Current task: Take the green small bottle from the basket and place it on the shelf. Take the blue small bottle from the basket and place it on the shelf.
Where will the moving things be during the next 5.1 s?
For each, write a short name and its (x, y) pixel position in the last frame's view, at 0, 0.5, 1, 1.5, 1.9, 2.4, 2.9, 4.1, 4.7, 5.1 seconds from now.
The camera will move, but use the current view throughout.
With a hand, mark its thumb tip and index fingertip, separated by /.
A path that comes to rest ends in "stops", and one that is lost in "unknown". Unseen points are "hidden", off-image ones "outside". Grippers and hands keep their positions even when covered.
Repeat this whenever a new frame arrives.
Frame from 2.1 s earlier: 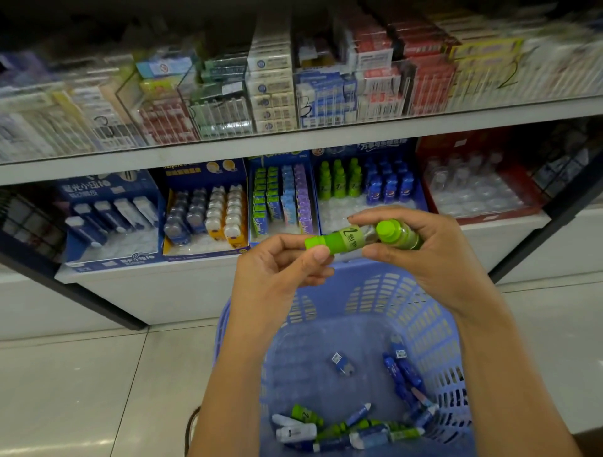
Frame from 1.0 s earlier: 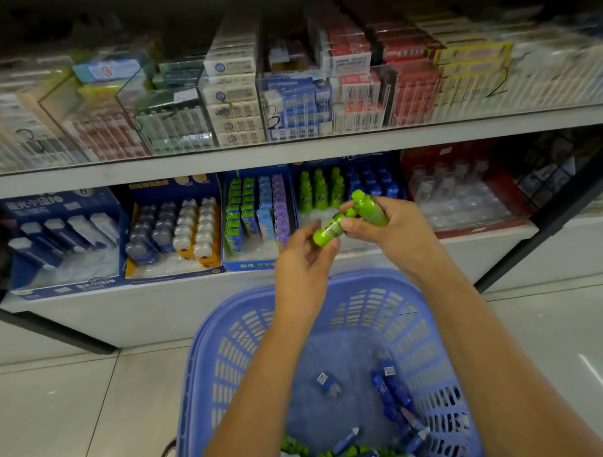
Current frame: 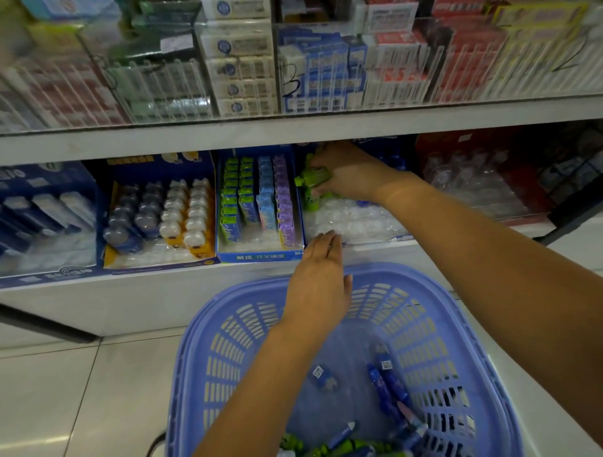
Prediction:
small green bottle: (314, 177) (355, 176) (356, 211) (347, 179) (330, 192) stops
small blue bottle: (378, 382) (378, 382) (378, 382) (378, 382) (378, 382) (378, 382) (378, 381) (383, 321) (373, 268) (413, 186)
small blue bottle: hidden hidden hidden hidden hidden hidden hidden (347, 338) (337, 284) (338, 277)
left hand: (349, 264)/(334, 222) (342, 219)/(340, 207) (351, 221)/(350, 212) (358, 236)/(345, 208) (357, 255)/(345, 224) (354, 275)/(353, 274) (320, 436)/(319, 429) (350, 326)/(358, 330) (368, 280)/(364, 297) (334, 258)/(361, 271)
right hand: (310, 192)/(307, 177) (328, 180)/(308, 180) (362, 190)/(350, 182) (345, 167)/(353, 159) (325, 191)/(330, 175) (344, 227)/(356, 226) (391, 390)/(387, 373) (375, 301)/(388, 319) (377, 268)/(376, 260) (412, 194)/(414, 177)

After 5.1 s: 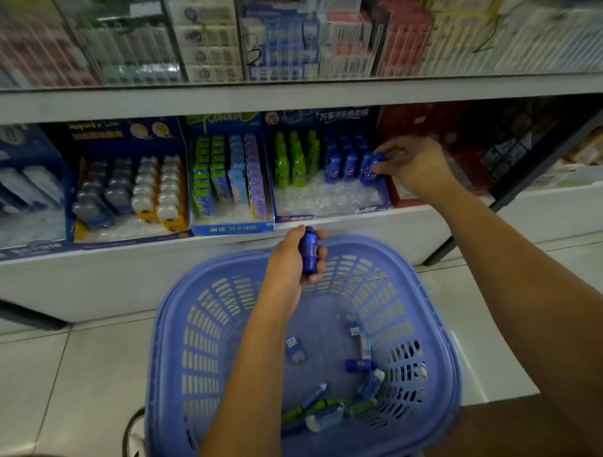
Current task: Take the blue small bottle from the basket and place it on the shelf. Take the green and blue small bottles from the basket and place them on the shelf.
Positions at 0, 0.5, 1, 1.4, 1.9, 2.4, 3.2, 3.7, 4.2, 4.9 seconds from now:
small blue bottle: (309, 251) (317, 233) (316, 227) (328, 203) (356, 173) stops
small blue bottle: (359, 366) (359, 366) (359, 366) (359, 366) (359, 366) (359, 366) (353, 371) (350, 376) (334, 337) (328, 281)
left hand: (303, 227)/(327, 238) (320, 236)/(321, 210) (331, 232)/(319, 212) (339, 213)/(327, 192) (344, 233)/(334, 197) (346, 228)/(337, 200) (285, 415)/(289, 408) (285, 401)/(282, 390) (284, 410)/(288, 382) (304, 283)/(313, 289)
right hand: (373, 170)/(375, 155) (368, 179)/(371, 165) (321, 215)/(322, 212) (336, 199)/(333, 187) (356, 172)/(354, 156) (354, 179)/(354, 155) (367, 370)/(369, 368) (360, 377)/(358, 365) (331, 343)/(342, 338) (329, 279)/(321, 273)

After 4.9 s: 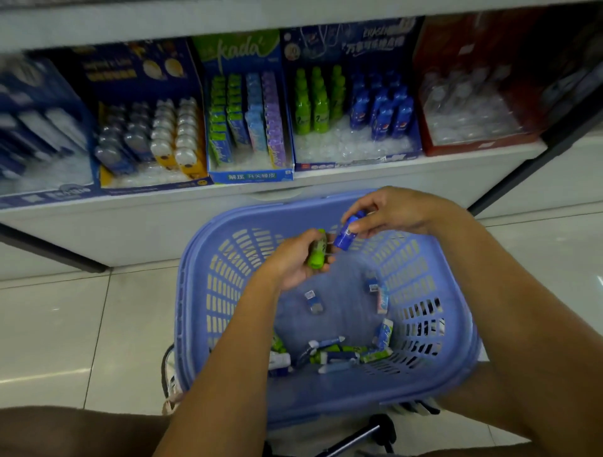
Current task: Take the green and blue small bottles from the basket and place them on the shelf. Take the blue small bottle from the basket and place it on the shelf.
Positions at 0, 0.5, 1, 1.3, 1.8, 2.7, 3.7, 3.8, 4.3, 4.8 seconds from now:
small blue bottle: (349, 231) (349, 176) (367, 109) (363, 120) stops
small green bottle: (318, 250) (322, 211) (320, 191) (322, 183) (332, 160) (354, 109) (341, 110) stops
blue eraser with clear cap: (314, 302) (314, 302) (314, 302) (314, 302) (314, 302) (314, 302) (314, 302) (314, 302) (314, 299) (292, 274)
left hand: (323, 235)/(333, 241) (334, 175)/(352, 183) (313, 166)/(344, 171) (317, 165)/(347, 156) (343, 164)/(337, 136) (361, 153)/(335, 122) (339, 177)/(342, 166) (340, 207)/(341, 214) (308, 312)/(316, 293) (302, 310)/(302, 298)
right hand: (350, 230)/(342, 224) (354, 165)/(350, 159) (363, 109)/(369, 95) (359, 123)/(365, 109) (348, 99)/(360, 98) (356, 97)/(359, 84) (336, 104)/(345, 94) (340, 156)/(354, 154) (374, 285)/(372, 267) (366, 281)/(367, 267)

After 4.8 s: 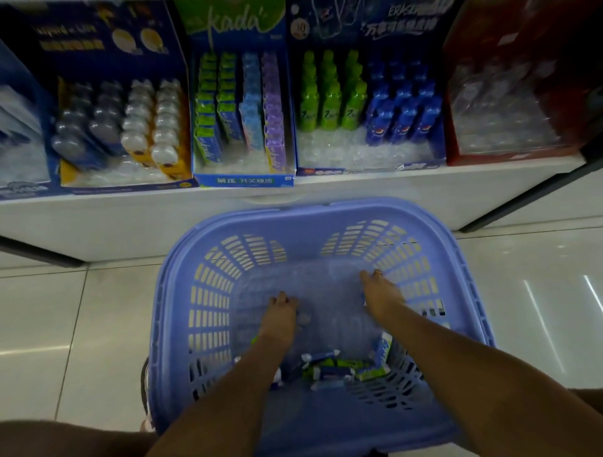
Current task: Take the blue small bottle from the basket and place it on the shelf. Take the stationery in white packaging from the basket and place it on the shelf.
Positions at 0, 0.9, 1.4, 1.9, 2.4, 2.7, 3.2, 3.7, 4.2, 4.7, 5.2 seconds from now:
blue eraser with clear cap: hidden (296, 170) (223, 110) (87, 130) (106, 146) stops
blue eraser with clear cap: (286, 289) (203, 210) (110, 194) (48, 211) (44, 211) (73, 199) (69, 179) (72, 166) stops
white stick eraser: hidden (252, 364) (252, 364) (252, 364) (252, 364) (252, 364) (252, 364) (252, 364) (252, 364) (276, 349) (300, 336)
small green bottle: hidden (262, 351) (262, 351) (262, 351) (262, 351) (262, 351) (262, 351) (262, 351) (262, 351) (269, 338) (275, 327)
left hand: (296, 319)/(296, 305) (202, 177)/(221, 201) (94, 158)/(133, 181) (28, 184)/(64, 195) (36, 195)/(52, 192) (51, 182)/(86, 181) (45, 178)/(82, 180) (81, 182)/(91, 195) (170, 220)/(163, 244) (251, 357)/(247, 343) (259, 361)/(257, 348)
right hand: (366, 292)/(367, 276) (293, 172)/(286, 157) (221, 105)/(224, 84) (84, 117)/(82, 102) (100, 142)/(102, 127) (99, 147)/(99, 126) (52, 169)/(51, 153) (61, 159)/(65, 144) (177, 233)/(196, 234) (265, 376)/(264, 347) (308, 344)/(313, 329)

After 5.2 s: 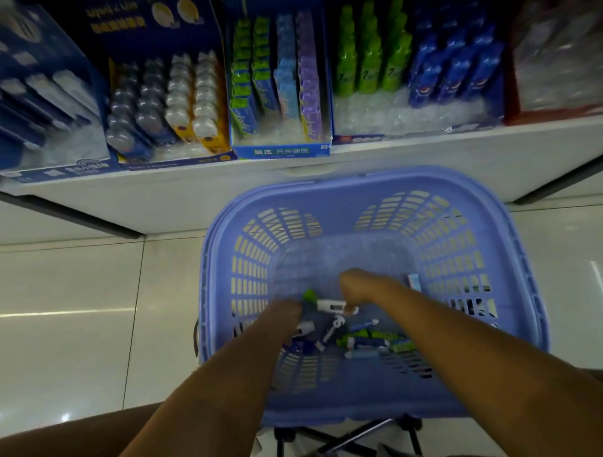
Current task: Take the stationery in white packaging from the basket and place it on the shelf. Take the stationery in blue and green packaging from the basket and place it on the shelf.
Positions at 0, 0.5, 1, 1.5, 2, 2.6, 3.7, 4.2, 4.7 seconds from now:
white stick eraser: (335, 306) (331, 245) (207, 200) (58, 79) (70, 108) hidden (81, 114) stops
white stick eraser: (303, 329) (308, 265) (139, 191) outside (15, 186) (1, 149) (56, 119) stops
navy and white stick eraser: (330, 333) (330, 333) (330, 333) (330, 333) (330, 333) (330, 333) (330, 333) (330, 333) (323, 297)
small green bottle: (311, 297) (339, 265) (355, 238) stops
left hand: (297, 328)/(294, 316) (316, 261)/(320, 264) (180, 168)/(190, 187) outside/(21, 168) (23, 184)/(12, 174) (3, 144)/outside (135, 155)/(157, 182) (320, 326)/(319, 320) (338, 326)/(328, 313)
right hand: (343, 314)/(348, 301) (340, 257)/(327, 244) (207, 204)/(198, 168) (42, 65)/(68, 67) (65, 92)/(78, 105) outside (217, 202)/(215, 200) (413, 282)/(403, 253) (404, 277)/(411, 273)

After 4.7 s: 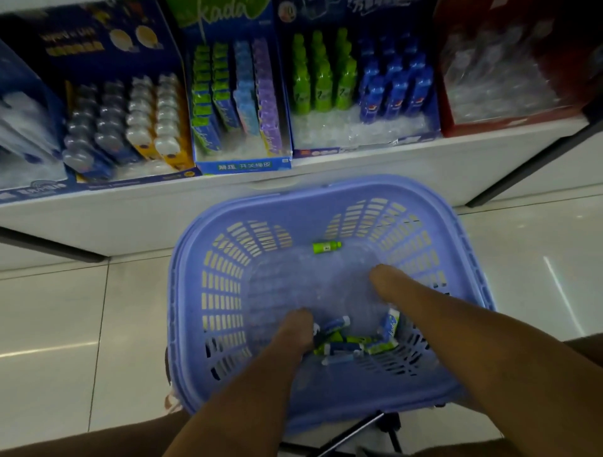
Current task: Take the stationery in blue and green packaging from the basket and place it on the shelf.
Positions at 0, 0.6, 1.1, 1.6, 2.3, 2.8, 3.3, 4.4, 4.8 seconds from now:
light blue and pink eraser: hidden (316, 230) (244, 110) (239, 110) (244, 119) (247, 125) stops
navy and white stick eraser: (295, 305) (279, 242) (221, 202) (193, 189) (152, 168) outside outside outside outside
left hand: (314, 335)/(304, 323) (304, 225)/(300, 237) (204, 170)/(240, 182) (183, 168)/(189, 170) (149, 160)/(161, 155) outside (47, 197)/(16, 172) (243, 211)/(245, 239) (275, 353)/(275, 337)
right hand: (374, 282)/(380, 277) (324, 223)/(314, 217) (266, 96)/(262, 84) (248, 108)/(245, 99) (134, 144)/(133, 132) outside outside (292, 273)/(295, 274) (343, 315)/(338, 296)

